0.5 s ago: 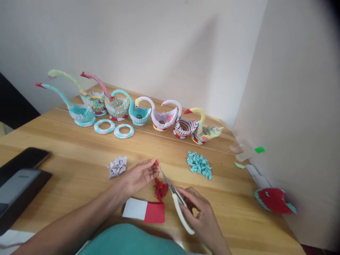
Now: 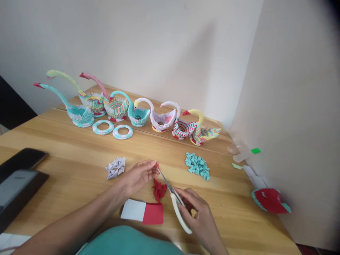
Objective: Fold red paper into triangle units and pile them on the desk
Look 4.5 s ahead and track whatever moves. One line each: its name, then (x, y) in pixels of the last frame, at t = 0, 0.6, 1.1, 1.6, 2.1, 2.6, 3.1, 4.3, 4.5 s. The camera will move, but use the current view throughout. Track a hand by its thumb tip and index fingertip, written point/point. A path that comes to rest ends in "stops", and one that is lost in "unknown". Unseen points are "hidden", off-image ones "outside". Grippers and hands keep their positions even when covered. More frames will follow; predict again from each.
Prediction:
white-handled scissors: (175, 198) (177, 198) (176, 198) (175, 198) (173, 197) (172, 198) (169, 195) (173, 197) (173, 196)
right hand: (178, 203)/(172, 190) (178, 199)/(171, 188) (177, 199)/(171, 190) (177, 199)/(170, 190) (177, 200)/(170, 187) (173, 197)/(167, 187) (171, 196)/(164, 185) (175, 199)/(169, 189) (174, 197)/(168, 188)

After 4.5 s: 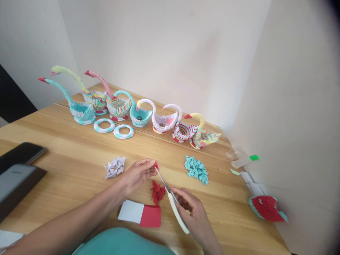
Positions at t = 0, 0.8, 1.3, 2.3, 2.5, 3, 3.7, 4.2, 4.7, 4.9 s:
white-handled scissors: (173, 198) (172, 204) (235, 218) (238, 222) stops
small folded red paper triangle: (156, 165) (155, 164) (158, 166) (165, 170) (166, 171) (165, 174) (173, 175) (172, 178) (171, 178) (165, 175)
left hand: (155, 162)/(156, 163) (155, 160)/(154, 162) (156, 163)/(155, 163) (162, 171)/(164, 170) (160, 172)/(164, 172) (161, 173)/(162, 177) (163, 175)/(163, 179) (162, 175)/(162, 182) (162, 174)/(161, 181) (157, 161)/(158, 162)
right hand: (174, 200)/(168, 190) (179, 206)/(173, 194) (235, 218)/(235, 217) (167, 173)/(164, 172) (167, 174)/(163, 174) (166, 175)/(163, 178) (167, 176)/(165, 177) (167, 178)/(166, 181) (168, 178)/(166, 180) (165, 174)/(163, 179)

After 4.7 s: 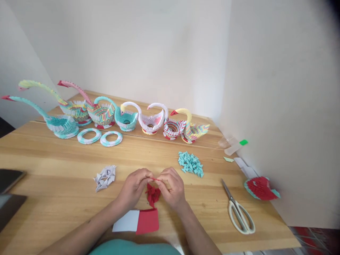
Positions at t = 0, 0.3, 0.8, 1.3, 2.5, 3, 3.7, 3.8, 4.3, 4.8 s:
small folded red paper triangle: (156, 179) (153, 176) (148, 182) stops
red paper sheet: (148, 221) (148, 221) (148, 221) (148, 221) (148, 221) (145, 219) (144, 218) (144, 218) (151, 191) (152, 173)
left hand: (152, 176)/(153, 182) (145, 164)/(148, 163) (141, 162)/(147, 162) (145, 163)/(152, 166) unknown
right hand: (158, 178)/(156, 181) (156, 175)/(156, 180) (165, 170)/(159, 181) outside (155, 223)/(147, 220) (151, 225)/(149, 225) (152, 225)/(149, 226) (153, 225)/(149, 225) (157, 186)/(153, 181) (159, 173)/(155, 174)

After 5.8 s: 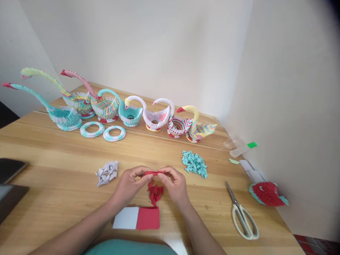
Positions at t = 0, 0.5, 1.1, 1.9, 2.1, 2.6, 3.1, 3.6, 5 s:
left hand: (152, 174)/(154, 175) (153, 174)/(154, 176) (154, 174)/(152, 177) (153, 173)/(150, 178) (151, 170)/(148, 176) (151, 170)/(148, 175) (151, 169)/(148, 175) (152, 172)/(148, 177) (152, 177)/(152, 184)
right hand: (159, 173)/(157, 173) (159, 173)/(157, 175) (160, 171)/(159, 174) (153, 178)/(153, 172) (152, 179)/(151, 171) (152, 178)/(152, 182) (151, 178)/(152, 183) (152, 177)/(153, 182) (160, 177)/(157, 178)

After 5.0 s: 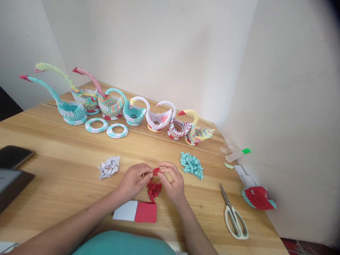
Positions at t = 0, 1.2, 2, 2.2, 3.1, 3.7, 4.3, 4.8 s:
left hand: (153, 173)/(152, 180) (154, 173)/(152, 179) (156, 175)/(154, 181) (155, 175)/(154, 179) (157, 173)/(154, 178) (155, 168)/(154, 165) (152, 169)/(151, 175) (156, 173)/(154, 178)
right hand: (160, 173)/(157, 174) (158, 173)/(156, 166) (160, 171)/(157, 176) (161, 170)/(158, 172) (162, 173)/(158, 172) (162, 173)/(156, 174) (159, 171)/(156, 171) (160, 169)/(160, 172)

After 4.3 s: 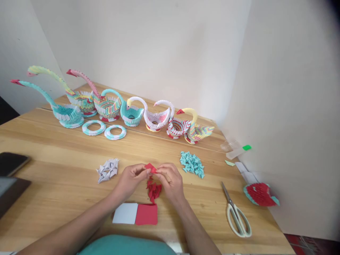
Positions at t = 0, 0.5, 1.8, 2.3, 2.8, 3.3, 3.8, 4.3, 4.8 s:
red paper sheet: (151, 169) (152, 171) (153, 173) (154, 175) (150, 178) (151, 177) (153, 179) stops
left hand: (151, 170)/(150, 177) (155, 174)/(153, 179) (155, 177)/(150, 180) (152, 174)/(153, 178) (153, 174)/(150, 179) (154, 171)/(152, 178) (154, 175)/(154, 180) stops
right hand: (158, 172)/(155, 172) (160, 170)/(159, 173) (154, 175)/(154, 168) (157, 173)/(158, 174) (159, 176)/(153, 180) (157, 178)/(152, 178) (155, 174)/(156, 176) stops

